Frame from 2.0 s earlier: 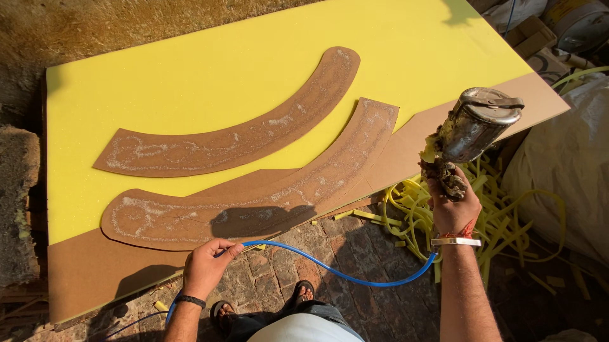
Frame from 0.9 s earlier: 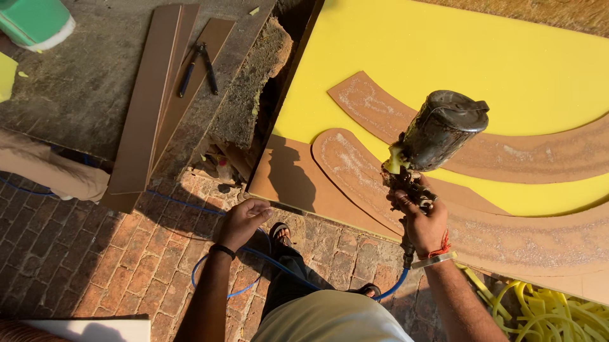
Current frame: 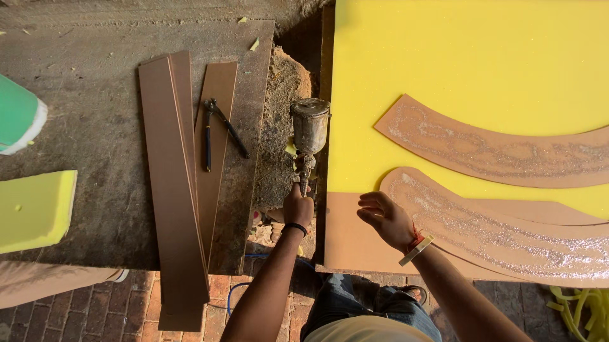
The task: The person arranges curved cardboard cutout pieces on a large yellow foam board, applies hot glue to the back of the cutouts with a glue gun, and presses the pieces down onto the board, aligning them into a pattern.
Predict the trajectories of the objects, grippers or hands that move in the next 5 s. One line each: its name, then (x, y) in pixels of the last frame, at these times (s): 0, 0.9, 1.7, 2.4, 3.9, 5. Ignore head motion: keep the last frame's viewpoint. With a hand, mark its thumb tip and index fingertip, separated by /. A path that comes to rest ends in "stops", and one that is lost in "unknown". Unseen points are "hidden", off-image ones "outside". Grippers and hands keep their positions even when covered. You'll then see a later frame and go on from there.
metal glue spray gun: (307, 138) (294, 146) stops
curved cardboard cutout: (519, 160) (519, 160) (525, 179) (518, 184) (548, 198) outside
curved cardboard cutout: (509, 247) (562, 263) (539, 270) stops
left hand: (305, 195)/(308, 187) (345, 165)/(335, 156) (343, 124)/(343, 129) (324, 135)/(324, 143) (353, 171)/(356, 168) (410, 188)/(409, 190)
right hand: (360, 213)/(363, 200) (488, 264)/(483, 259) (561, 283)/(554, 275) (574, 223)/(574, 216) (599, 230)/(554, 185) outside

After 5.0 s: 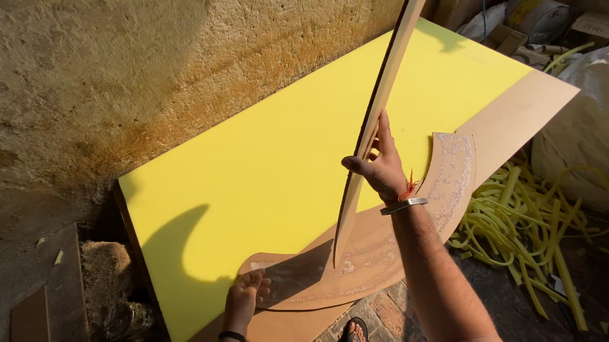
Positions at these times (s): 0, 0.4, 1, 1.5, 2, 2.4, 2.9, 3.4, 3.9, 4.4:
curved cardboard cutout: (371, 128) (333, 118) (291, 161) (293, 169) (269, 180) (260, 188) (267, 192) (267, 196) (265, 198) (267, 201)
curved cardboard cutout: (395, 255) (395, 255) (395, 255) (395, 255) (403, 248) (405, 237) stops
left hand: (258, 274)/(264, 274) (323, 268)/(323, 244) (340, 212)/(346, 148) (326, 210)/(343, 161) (301, 220)/(318, 177) (290, 230)/(308, 187) (291, 235)/(309, 195) (289, 236)/(306, 196) (287, 242)/(303, 201) (288, 244)/(303, 203)
right hand: (347, 163)/(379, 113) (342, 193)/(370, 129) (350, 209)/(343, 166) (372, 201)/(371, 183) (402, 220)/(399, 211) (418, 176)/(417, 170) (408, 182)/(405, 179) (406, 182)/(402, 180) stops

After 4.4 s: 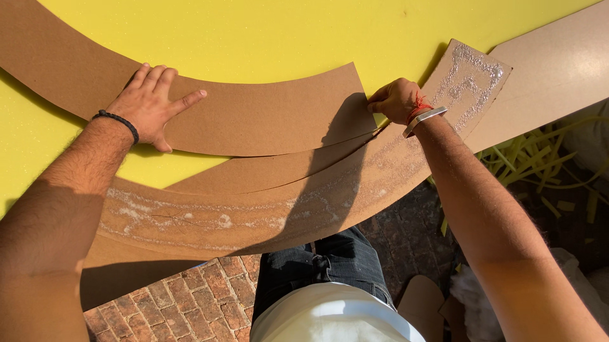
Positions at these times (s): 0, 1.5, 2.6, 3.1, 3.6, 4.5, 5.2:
curved cardboard cutout: (119, 93) (126, 70) (228, 112) (171, 100) (95, 72) (105, 80) (112, 97)
curved cardboard cutout: (324, 204) (324, 204) (324, 204) (318, 207) (316, 215) (325, 208) (325, 208)
left hand: (170, 155)/(205, 94) (176, 135)/(215, 68) (170, 141)/(201, 81) (157, 143)/(207, 77) (151, 149)/(205, 86) (149, 151)/(196, 84) (158, 158)/(197, 96)
right hand: (365, 108)/(365, 100) (325, 185)/(326, 179) (237, 236)/(238, 227) (210, 225)/(221, 224) (231, 254)/(243, 245) (375, 116)/(381, 98) (360, 112)/(358, 96)

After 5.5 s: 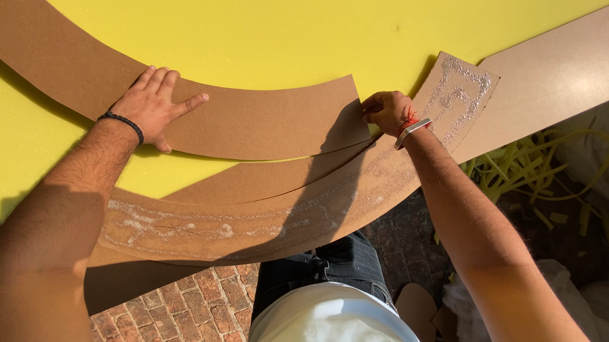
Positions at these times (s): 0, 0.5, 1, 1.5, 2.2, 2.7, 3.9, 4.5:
curved cardboard cutout: (128, 93) (136, 96) (137, 99) (141, 97) (144, 100) (149, 95) (116, 77) (129, 85)
curved cardboard cutout: (319, 209) (319, 209) (319, 209) (319, 209) (319, 209) (319, 209) (319, 209) (327, 191)
left hand: (169, 154)/(207, 97) (176, 154)/(213, 97) (184, 155)/(220, 98) (189, 153)/(223, 98) (187, 159)/(222, 105) (184, 149)/(220, 91) (160, 91)/(132, 44) (244, 237)/(251, 231)
right hand: (360, 118)/(359, 104) (364, 115)/(362, 101) (364, 113)/(363, 100) (364, 113)/(365, 101) (365, 119)/(366, 108) (273, 136)/(261, 104) (239, 139)/(264, 102) (271, 161)/(278, 144)

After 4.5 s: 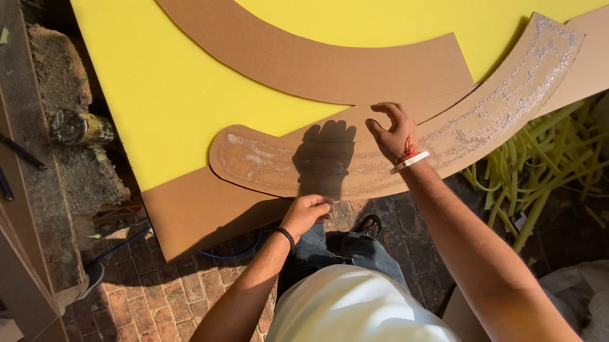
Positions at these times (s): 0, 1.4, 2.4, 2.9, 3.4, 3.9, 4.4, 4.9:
curved cardboard cutout: (409, 160) (406, 87) outside outside outside outside outside outside
left hand: (328, 205)/(331, 201) (377, 156)/(375, 141) outside outside (564, 16)/outside (462, 16)/outside (413, 61)/(405, 62) (419, 78)/(412, 78)
right hand: (368, 123)/(374, 109) (461, 90)/(472, 89) outside outside outside outside outside outside

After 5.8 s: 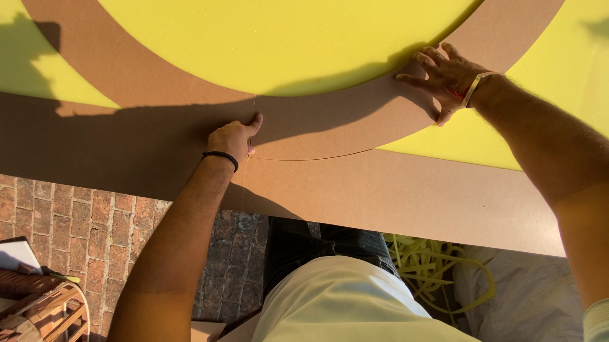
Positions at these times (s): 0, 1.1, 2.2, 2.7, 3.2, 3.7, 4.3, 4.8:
curved cardboard cutout: (447, 76) (456, 74) (416, 102) (435, 99) (439, 84) stops
left hand: (252, 148)/(262, 117) (380, 117)/(383, 82) (367, 124)/(358, 87) (371, 124)/(359, 88) (348, 113)/(352, 82) (144, 193)/(139, 173) (88, 198)/(91, 183) (30, 153)/(37, 140)
right hand: (439, 132)/(392, 78) (439, 138)/(393, 88) (515, 0)/outside outside (360, 159)/(372, 128) (226, 199)/(236, 177) (166, 173)/(177, 145) (98, 135)/(103, 113)

